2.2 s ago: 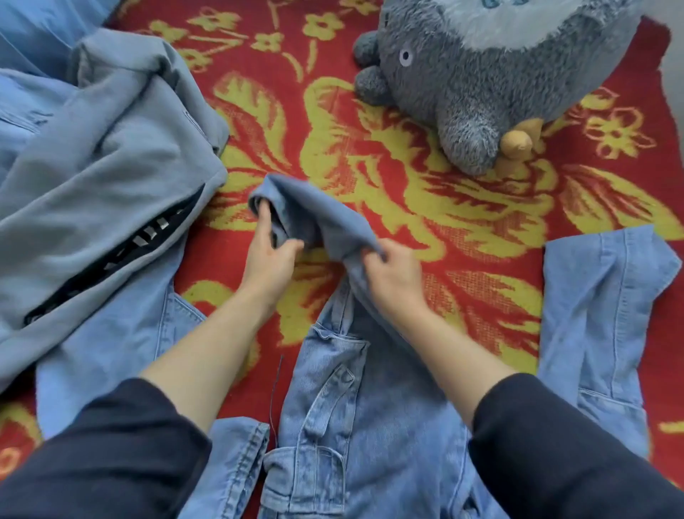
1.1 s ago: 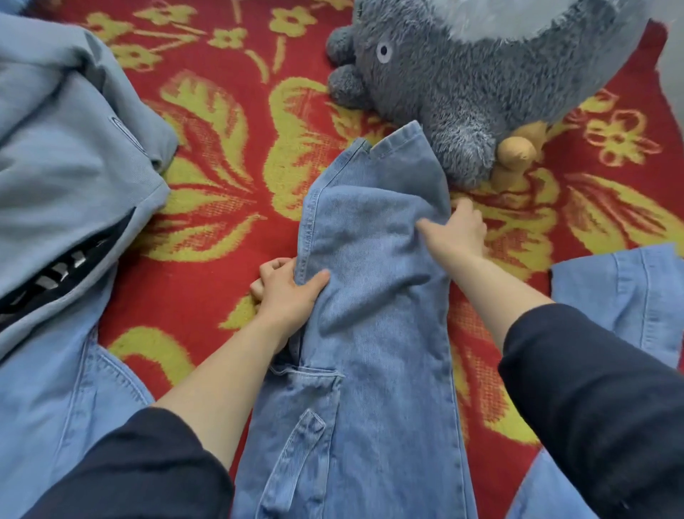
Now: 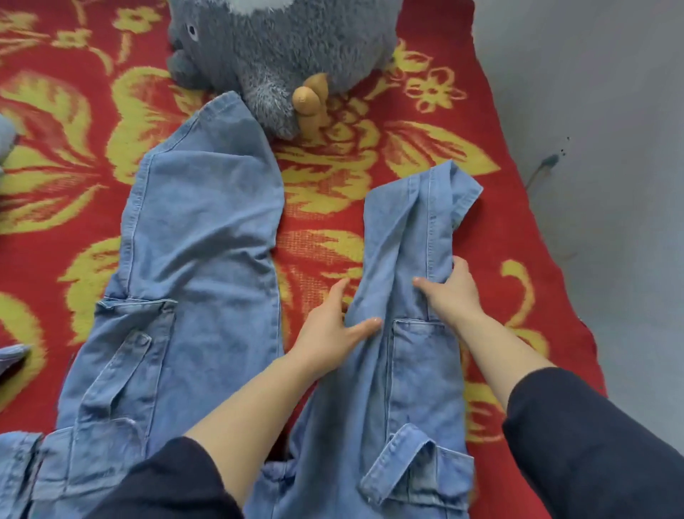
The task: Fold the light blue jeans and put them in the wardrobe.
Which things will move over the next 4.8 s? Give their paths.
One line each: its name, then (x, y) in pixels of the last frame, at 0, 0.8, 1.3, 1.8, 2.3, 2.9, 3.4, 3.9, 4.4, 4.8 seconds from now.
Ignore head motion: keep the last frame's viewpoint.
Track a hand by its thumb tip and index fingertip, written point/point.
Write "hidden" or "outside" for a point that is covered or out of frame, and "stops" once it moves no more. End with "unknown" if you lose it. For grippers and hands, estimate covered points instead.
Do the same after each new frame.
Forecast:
light blue cargo jeans: (321, 428) (412, 395) (360, 391) (309, 460) (270, 490) (107, 502) (142, 504) outside (223, 424) (207, 374)
left hand: (376, 320)/(357, 283) (397, 267)/(387, 275) (380, 218)/(358, 175) outside/(382, 517) outside outside outside outside (164, 407)/(158, 357) (148, 357)/(144, 330)
right hand: (416, 279)/(435, 266) (449, 264)/(461, 275) (459, 212)/(472, 199) (435, 409)/(442, 415) (450, 428)/(453, 433) outside/(122, 514) outside outside (298, 296)/(316, 302) (236, 151)/(246, 109)

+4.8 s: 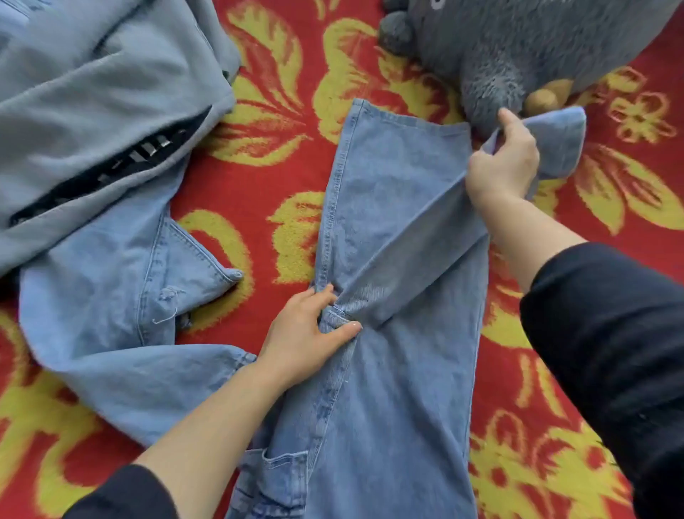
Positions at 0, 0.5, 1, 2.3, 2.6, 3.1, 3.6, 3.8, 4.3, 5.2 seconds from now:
light blue cargo jeans: (401, 353) (392, 331) (383, 368) outside outside outside (388, 368) (386, 339) (380, 331) outside
left hand: (356, 321)/(341, 291) (335, 314)/(333, 322) (321, 331)/(291, 303) outside outside outside (338, 186)/(355, 189) (381, 193)/(348, 151) (350, 466)/(352, 404) outside
right hand: (489, 150)/(510, 108) (351, 188)/(381, 172) (344, 255)/(355, 222) outside outside outside (482, 254)/(493, 247) (430, 264)/(478, 215) (371, 473)/(390, 397) outside

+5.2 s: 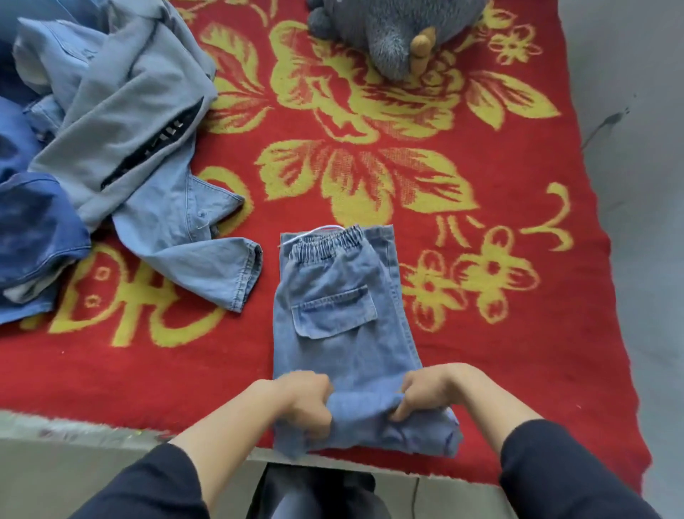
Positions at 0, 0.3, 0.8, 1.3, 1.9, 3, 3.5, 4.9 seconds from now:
light blue cargo jeans: (353, 348) (357, 362) (342, 332) (335, 342) outside hidden hidden outside
left hand: (310, 431)/(311, 420) (307, 375)/(314, 369) (313, 292)/(303, 266) (315, 316)/(306, 301) (224, 502)/(203, 491) unknown
right hand: (392, 420)/(402, 419) (387, 359)/(399, 357) (348, 295)/(351, 258) (350, 310)/(352, 286) (304, 430)/(290, 421) unknown

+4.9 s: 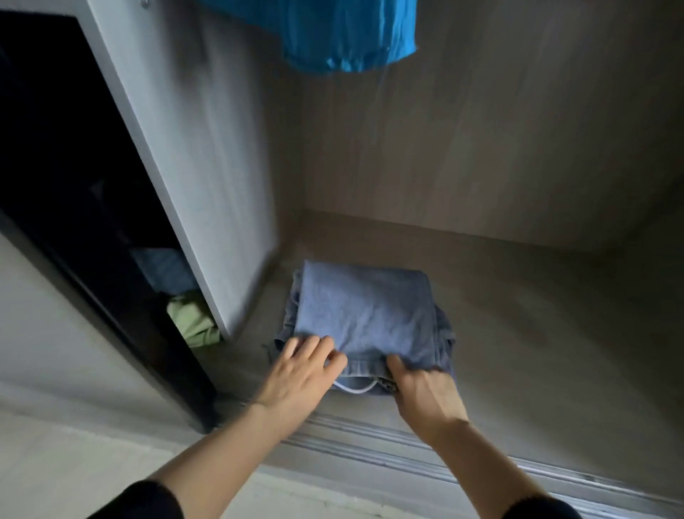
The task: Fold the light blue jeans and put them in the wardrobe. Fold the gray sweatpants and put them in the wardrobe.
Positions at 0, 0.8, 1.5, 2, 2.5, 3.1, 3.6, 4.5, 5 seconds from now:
light blue cargo jeans: (366, 321) (348, 239) (417, 154) (417, 154) hidden hidden hidden hidden hidden
left hand: (325, 375)/(327, 377) (320, 291)/(318, 244) outside/(662, 100) unknown
right hand: (416, 428)/(402, 390) (355, 320)/(369, 273) unknown

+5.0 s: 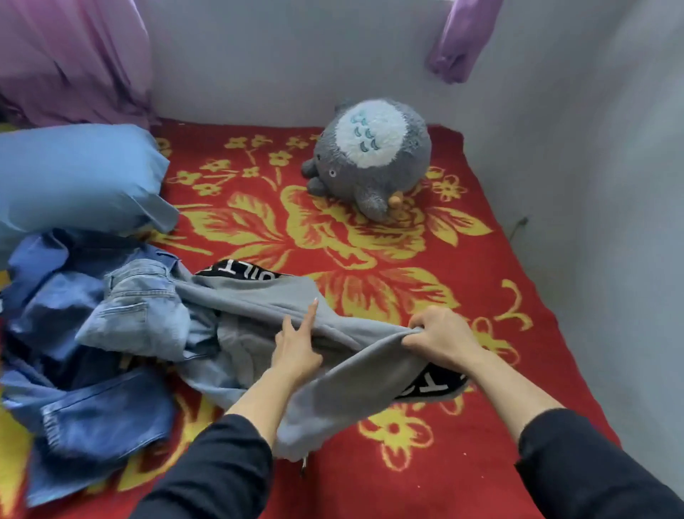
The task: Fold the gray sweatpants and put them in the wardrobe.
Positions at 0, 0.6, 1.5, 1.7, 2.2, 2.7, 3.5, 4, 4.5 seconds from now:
gray sweatpants: (331, 358) (464, 349) (393, 335) (371, 344) (362, 349) (358, 350) (370, 387) (372, 240) (403, 225)
left hand: (311, 352)/(317, 300) (447, 275)/(457, 272) (293, 316)/(301, 314) (300, 306)/(279, 299) (384, 367)/(391, 371) (362, 396)/(354, 391) (342, 460)/(312, 472) (339, 172)/(333, 147) (338, 272)/(323, 245)
right hand: (413, 339)/(428, 340) (580, 328)/(584, 332) (433, 411)/(434, 389) (423, 365)/(414, 352) (416, 368)/(418, 365) (415, 383)/(406, 334) (458, 391)/(465, 388) (462, 167)/(451, 160) (495, 269)/(482, 251)

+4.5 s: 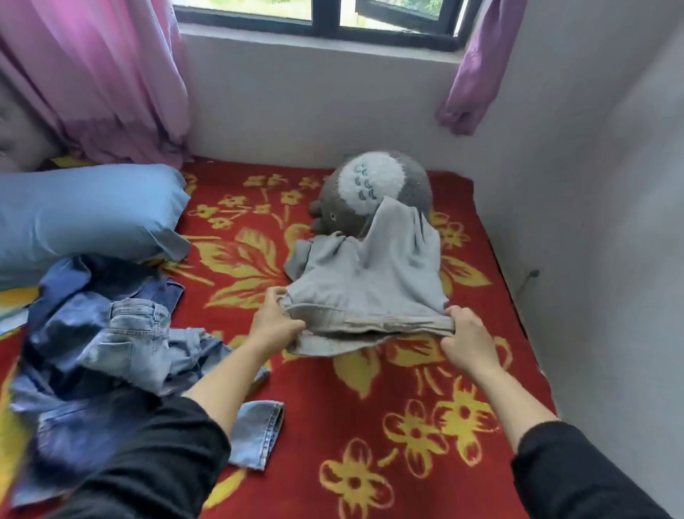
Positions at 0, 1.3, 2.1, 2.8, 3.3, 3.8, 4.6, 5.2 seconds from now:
gray sweatpants: (369, 284) (351, 449) (340, 412) (326, 371) (321, 360) (314, 347) stops
left hand: (299, 325)/(289, 298) outside (289, 384)/(284, 370) (295, 315)/(294, 307) (302, 293)/(295, 294) (280, 275)/(280, 277) (276, 277)/(274, 278) (283, 285)/(290, 261)
right hand: (452, 338)/(444, 316) outside (344, 381)/(347, 374) (340, 307)/(340, 305) (304, 303)/(312, 294) (332, 264)/(332, 265) (332, 274)/(330, 269) (332, 271)/(330, 273)

